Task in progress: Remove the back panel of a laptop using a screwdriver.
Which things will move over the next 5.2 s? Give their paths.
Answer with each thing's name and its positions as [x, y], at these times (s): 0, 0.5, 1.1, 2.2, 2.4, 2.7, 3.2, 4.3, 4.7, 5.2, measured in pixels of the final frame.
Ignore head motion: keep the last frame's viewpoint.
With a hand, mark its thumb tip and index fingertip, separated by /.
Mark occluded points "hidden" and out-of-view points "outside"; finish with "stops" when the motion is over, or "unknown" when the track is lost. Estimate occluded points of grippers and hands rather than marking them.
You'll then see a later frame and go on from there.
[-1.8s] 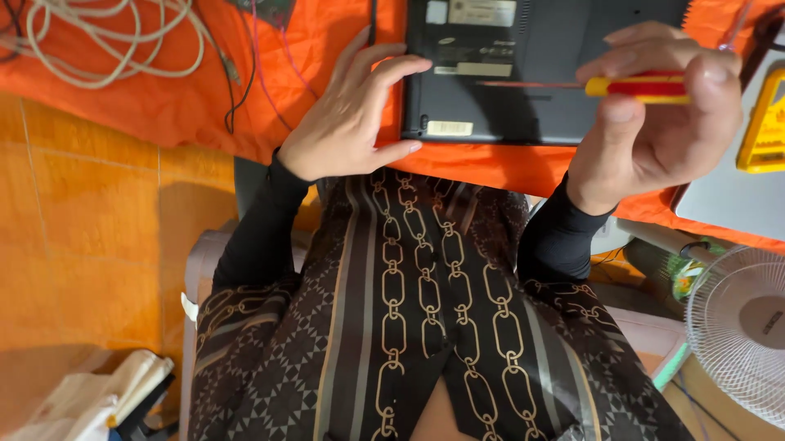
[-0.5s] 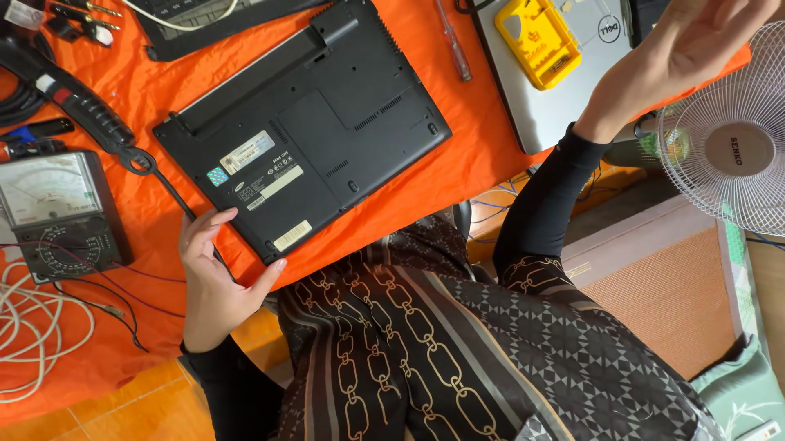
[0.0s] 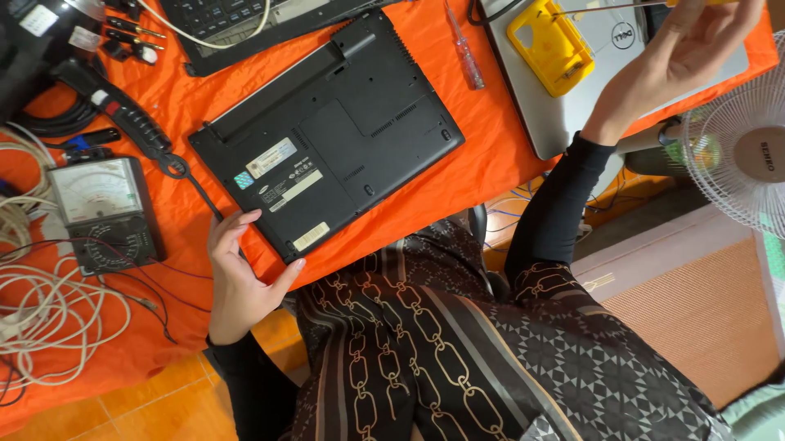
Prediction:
red and yellow screwdriver: [662, 5] outside outside [684, 29] [652, 21] [585, 77] [440, 198] [365, 233] [352, 234] [346, 216]
left hand: [300, 258]/[244, 224] [306, 263]/[251, 226] [304, 259]/[252, 227] [198, 262]/[166, 241] [225, 279]/[160, 244] [204, 314]/[118, 282] [299, 248]/[226, 225] [354, 227]/[301, 182] [345, 222]/[321, 180] [336, 216]/[305, 180]
right hand: [690, 3]/outside [720, 18]/[702, 55] outside [695, 42]/[754, 33] [658, 40]/[715, 26] [573, 79]/[616, 46] [465, 213]/[482, 173] [365, 230]/[367, 225] [351, 242]/[353, 223] [344, 201]/[336, 204]

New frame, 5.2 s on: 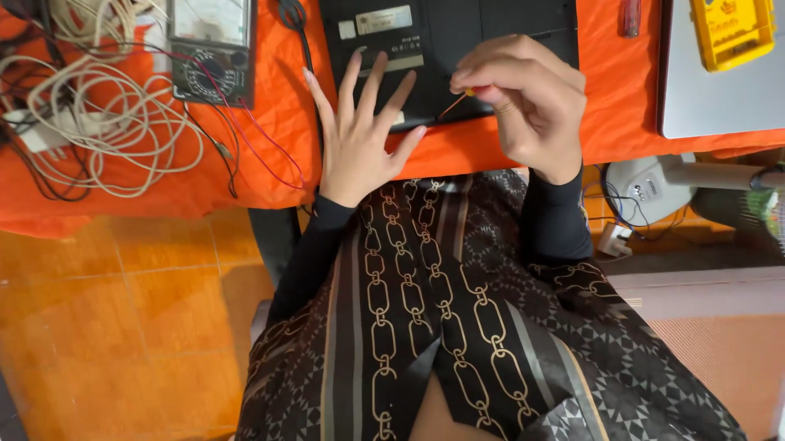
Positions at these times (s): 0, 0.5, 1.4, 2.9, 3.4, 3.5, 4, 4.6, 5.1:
red and yellow screwdriver: [469, 93] [461, 118] [467, 113] [471, 115] [476, 109] stops
left hand: [421, 126]/[410, 75] [425, 131]/[424, 90] stops
right hand: [473, 76]/[468, 73] [472, 104]/[470, 117] [457, 114]/[465, 100] [465, 122]/[469, 107] [463, 118]/[469, 95] [461, 117]/[472, 97] [461, 117]/[467, 85] [460, 110]/[466, 77] [470, 110]/[465, 85]

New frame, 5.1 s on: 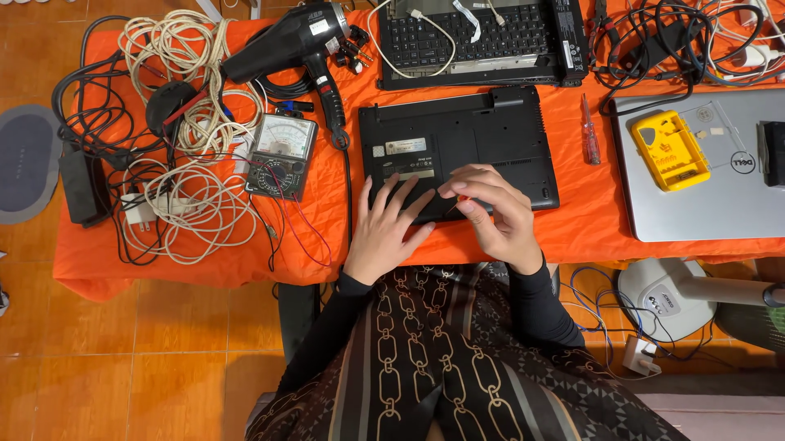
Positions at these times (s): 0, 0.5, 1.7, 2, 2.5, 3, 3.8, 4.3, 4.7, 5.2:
right hand: [459, 203]/[453, 187] [454, 212]/[461, 200] [462, 210]/[460, 198] [453, 214]/[460, 204] [456, 219]/[453, 205] [451, 218]/[455, 208] [463, 211]/[458, 197] [464, 208]/[462, 196] [455, 217]/[462, 201] [462, 214]/[461, 197]

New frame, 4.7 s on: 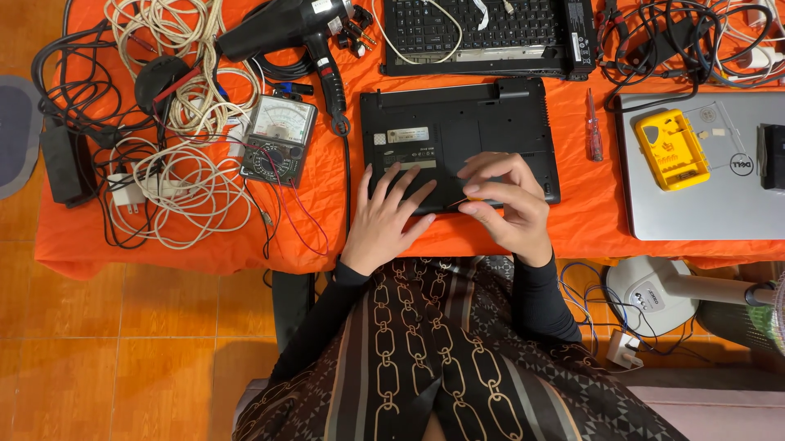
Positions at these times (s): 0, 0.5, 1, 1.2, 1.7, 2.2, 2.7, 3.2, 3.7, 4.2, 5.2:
right hand: [459, 208]/[467, 191] [467, 205]/[466, 187] [472, 202]/[468, 186] [459, 209]/[464, 194] [464, 206]/[465, 190] [474, 200]/[469, 183] [464, 208]/[468, 195] stops

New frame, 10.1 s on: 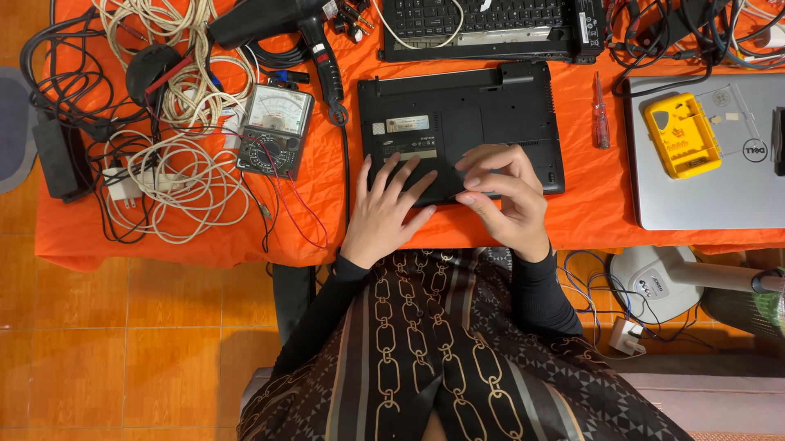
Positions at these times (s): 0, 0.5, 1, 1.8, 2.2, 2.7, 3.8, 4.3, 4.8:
right hand: [456, 198]/[468, 185] [472, 186]/[469, 174] [457, 196]/[468, 181] [470, 195]/[470, 176] [464, 196]/[469, 180] [463, 202]/[467, 176] [464, 196]/[470, 177] [463, 195]/[478, 171] [473, 187]/[486, 154]

